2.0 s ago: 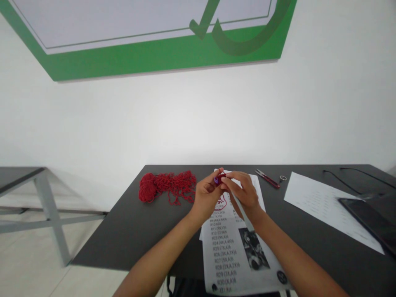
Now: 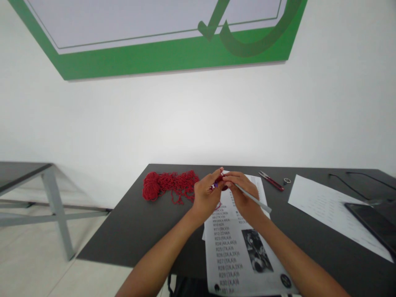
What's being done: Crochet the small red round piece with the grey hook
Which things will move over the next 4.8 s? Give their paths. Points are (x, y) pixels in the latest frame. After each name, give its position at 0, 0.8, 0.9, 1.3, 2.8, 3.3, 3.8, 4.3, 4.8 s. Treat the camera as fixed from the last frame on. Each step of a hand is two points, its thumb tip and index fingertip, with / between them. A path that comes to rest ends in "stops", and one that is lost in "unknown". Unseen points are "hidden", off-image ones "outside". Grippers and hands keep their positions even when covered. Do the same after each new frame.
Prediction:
grey crochet hook: (247, 195) (248, 197) (249, 197) (249, 188) (258, 181) (260, 189) (238, 204) (236, 202) (243, 199)
left hand: (226, 182)/(224, 170) (218, 175)/(218, 169) (217, 175)/(218, 169) (214, 176)/(219, 173) (229, 183)/(225, 174) (228, 182)/(226, 174) (224, 185)/(228, 174) (226, 182)/(226, 170) (219, 175)/(219, 165)
right hand: (228, 182)/(222, 181) (228, 188)/(227, 189) (229, 188)/(228, 188) (238, 181)/(234, 186) (237, 176)/(234, 179) (234, 182)/(231, 183) (227, 190)/(219, 184) (229, 191)/(222, 184) (225, 187)/(221, 185)

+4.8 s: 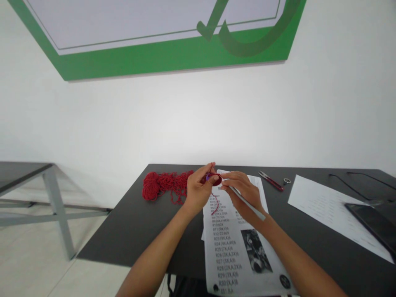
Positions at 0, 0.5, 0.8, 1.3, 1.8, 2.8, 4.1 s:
grey crochet hook: (242, 199) (247, 193) (251, 185) (250, 189) (242, 207) (247, 195) (246, 185)
left hand: (218, 175)/(217, 165) (214, 173)/(215, 165) (219, 176)/(218, 167) (222, 181)/(223, 169) (229, 180)/(225, 172) (217, 173)/(217, 169) (220, 178)/(219, 172)
right hand: (224, 187)/(220, 185) (227, 184)/(224, 182) (237, 177)/(231, 181) (229, 181)/(223, 179) (226, 186)/(223, 180) (229, 187)/(227, 188) (239, 175)/(234, 183)

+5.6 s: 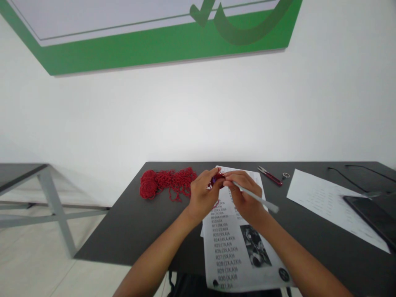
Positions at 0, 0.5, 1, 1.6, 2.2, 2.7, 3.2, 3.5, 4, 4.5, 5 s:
small red round crochet piece: (218, 178) (221, 174) (212, 174) (219, 177) (221, 175) (220, 182) (220, 181) (217, 182) (213, 179) (210, 179) (208, 177)
grey crochet hook: (251, 194) (243, 205) (244, 194) (244, 175) (253, 184) (252, 192) (243, 204) (245, 194) (247, 192) (245, 193) (243, 196)
left hand: (222, 179)/(222, 170) (225, 178)/(225, 169) (215, 172)/(216, 165) (223, 177)/(221, 177) (228, 183)/(225, 165) (221, 178)/(221, 165) (221, 174)/(221, 166) (219, 177)/(214, 158) (214, 174)/(211, 157) (209, 171)/(214, 159) (207, 171)/(212, 158)
right hand: (226, 183)/(223, 181) (227, 187)/(223, 179) (222, 183)/(221, 183) (236, 170)/(230, 174) (229, 174)/(225, 173) (229, 179)/(220, 176) (222, 187)/(223, 181) (222, 187)/(226, 183) (226, 186)/(227, 185) stops

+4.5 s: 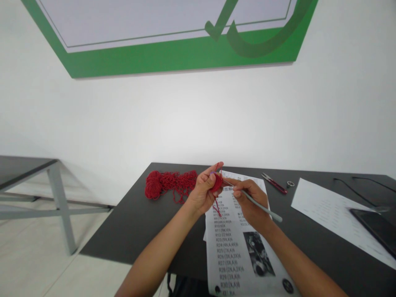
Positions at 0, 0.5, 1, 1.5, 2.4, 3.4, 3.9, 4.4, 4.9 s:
grey crochet hook: (251, 199) (250, 201) (251, 188) (259, 187) (253, 207) (245, 203) (253, 185) (248, 208) (254, 199)
left hand: (217, 175)/(221, 164) (215, 175)/(219, 162) (227, 181)/(218, 160) (231, 182)/(219, 160) (226, 182)/(218, 162) (219, 175)/(207, 157) (227, 180)/(215, 161) (230, 184)/(222, 165) (226, 181)/(218, 162)
right hand: (232, 191)/(234, 191) (230, 191)/(233, 191) (243, 179)/(239, 184) (240, 179)/(237, 181) (230, 191)/(227, 186) (225, 189)/(224, 188) (244, 178)/(238, 181) (228, 183)/(228, 180) (233, 188)/(232, 188)

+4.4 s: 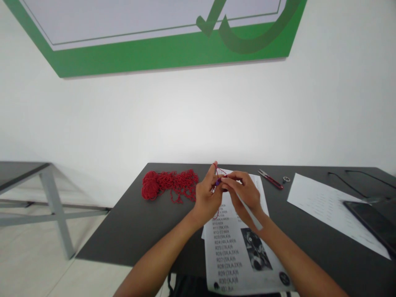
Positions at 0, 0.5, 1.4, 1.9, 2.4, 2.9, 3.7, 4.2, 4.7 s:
grey crochet hook: (244, 205) (250, 196) (251, 190) (254, 181) (262, 181) (264, 189) (264, 194) (263, 200) (263, 201)
left hand: (226, 182)/(218, 163) (222, 179)/(214, 160) (212, 176)/(219, 163) (228, 182)/(215, 159) stops
right hand: (224, 181)/(224, 178) (228, 185)/(228, 186) (240, 181)/(235, 186) (239, 175)/(234, 175) (239, 176)/(236, 178) (235, 182)/(233, 182) (233, 183)/(231, 182) stops

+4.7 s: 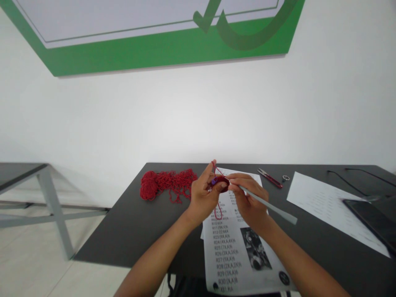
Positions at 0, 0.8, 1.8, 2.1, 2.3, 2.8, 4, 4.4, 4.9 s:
small red round crochet piece: (222, 182) (218, 180) (223, 180) (220, 185) (216, 182) (212, 177) (222, 181) (216, 184) (213, 182)
grey crochet hook: (262, 201) (252, 200) (244, 211) (250, 204) (248, 205) (240, 199) (247, 206) (248, 196) (251, 195)
left hand: (225, 182)/(216, 161) (222, 180)/(217, 160) (227, 182)/(227, 170) (224, 180)/(225, 169) (223, 179)/(219, 163) (218, 175)/(212, 155) (225, 180)/(224, 168) (220, 180)/(216, 163) (216, 180)/(217, 163)
right hand: (231, 186)/(229, 185) (226, 186)/(223, 184) (226, 188)/(222, 182) (226, 190)/(221, 184) (225, 190)/(220, 187) (220, 186)/(219, 188) (225, 186)/(220, 181) (225, 187)/(224, 189) (228, 188)/(225, 189)

